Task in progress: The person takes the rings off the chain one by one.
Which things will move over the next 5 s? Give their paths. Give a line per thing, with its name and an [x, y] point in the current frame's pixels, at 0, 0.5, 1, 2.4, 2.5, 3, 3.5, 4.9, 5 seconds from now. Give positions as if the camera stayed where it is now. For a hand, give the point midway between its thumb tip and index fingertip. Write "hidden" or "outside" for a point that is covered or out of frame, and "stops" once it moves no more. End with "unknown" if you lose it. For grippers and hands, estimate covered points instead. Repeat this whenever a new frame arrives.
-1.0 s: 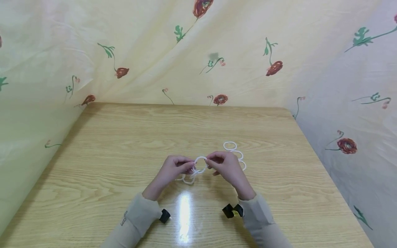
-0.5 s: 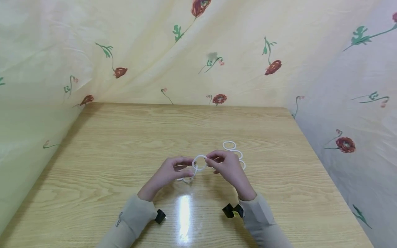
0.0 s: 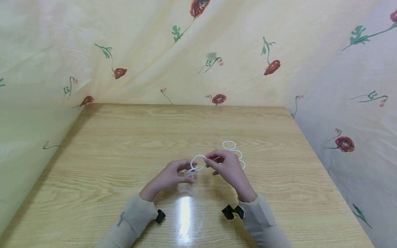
white plastic ring: [198, 162] [200, 161] [201, 159] [197, 160] [197, 160] [197, 160] [198, 160] [204, 159] [206, 158]

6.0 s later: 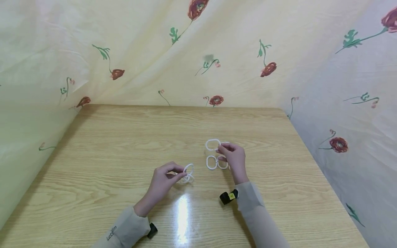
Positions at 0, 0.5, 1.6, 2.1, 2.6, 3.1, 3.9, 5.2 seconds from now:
white plastic ring: [179, 175] [179, 175] [178, 176] [179, 176] [180, 176] [180, 176] [182, 178] [185, 189]
left hand: [192, 173] [192, 173] [192, 174] [193, 174] [194, 173] [194, 173] [196, 175] [201, 182]
right hand: [225, 146] [224, 146] [225, 145] [223, 144] [211, 146] [201, 158] [199, 170] [203, 161]

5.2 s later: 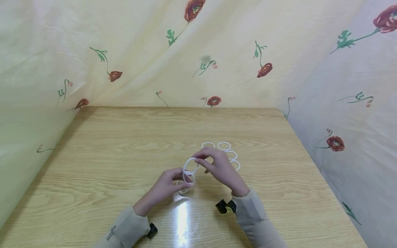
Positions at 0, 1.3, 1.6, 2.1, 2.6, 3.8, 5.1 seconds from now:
white plastic ring: [191, 166] [197, 158] [197, 159] [196, 161] [197, 162] [200, 161] [218, 153]
white plastic ring: [189, 178] [187, 167] [187, 165] stops
white plastic ring: [183, 189] [183, 185] [186, 180] stops
left hand: [198, 182] [189, 172] [189, 169] stops
right hand: [200, 160] [210, 157] [209, 160] [206, 162] [207, 162] [209, 162] [230, 156]

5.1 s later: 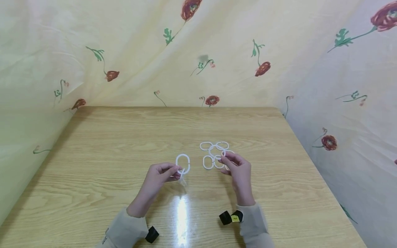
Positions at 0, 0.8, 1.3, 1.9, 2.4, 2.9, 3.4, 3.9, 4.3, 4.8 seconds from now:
white plastic ring: [216, 152] [218, 163] [217, 168] [217, 174] [217, 174] [217, 174] [217, 174] hidden hidden hidden
white plastic ring: [183, 164] [183, 164] [183, 165] [184, 165] [183, 165] [184, 165] [185, 166] [187, 168] [188, 171] [192, 175]
white plastic ring: [182, 178] [182, 179] [182, 180] [182, 180] [181, 180] [181, 180] [183, 180] [184, 182] [186, 185] [187, 186]
left hand: [186, 168] [186, 169] [186, 169] [187, 169] [186, 170] [187, 170] [187, 171] [188, 172] [191, 173] [194, 177]
right hand: [228, 156] [231, 165] [231, 169] [230, 174] [232, 174] [233, 169] [222, 165] [209, 165] [202, 167] [199, 168]

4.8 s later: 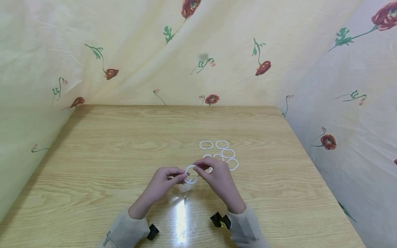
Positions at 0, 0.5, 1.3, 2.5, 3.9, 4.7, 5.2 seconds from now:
white plastic ring: [192, 174] [191, 173] [192, 172] [192, 165] [193, 164] [191, 164] [188, 165]
white plastic ring: [187, 185] [188, 185] [188, 184] [188, 175] [188, 171] [188, 168] [188, 166]

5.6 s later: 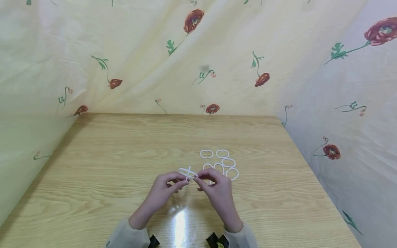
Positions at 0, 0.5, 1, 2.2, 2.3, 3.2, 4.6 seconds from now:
white plastic ring: [188, 173] [187, 173] [198, 168] [235, 184] stops
right hand: [201, 178] [200, 179] [212, 172] [248, 182] [248, 183] [247, 186] [203, 175]

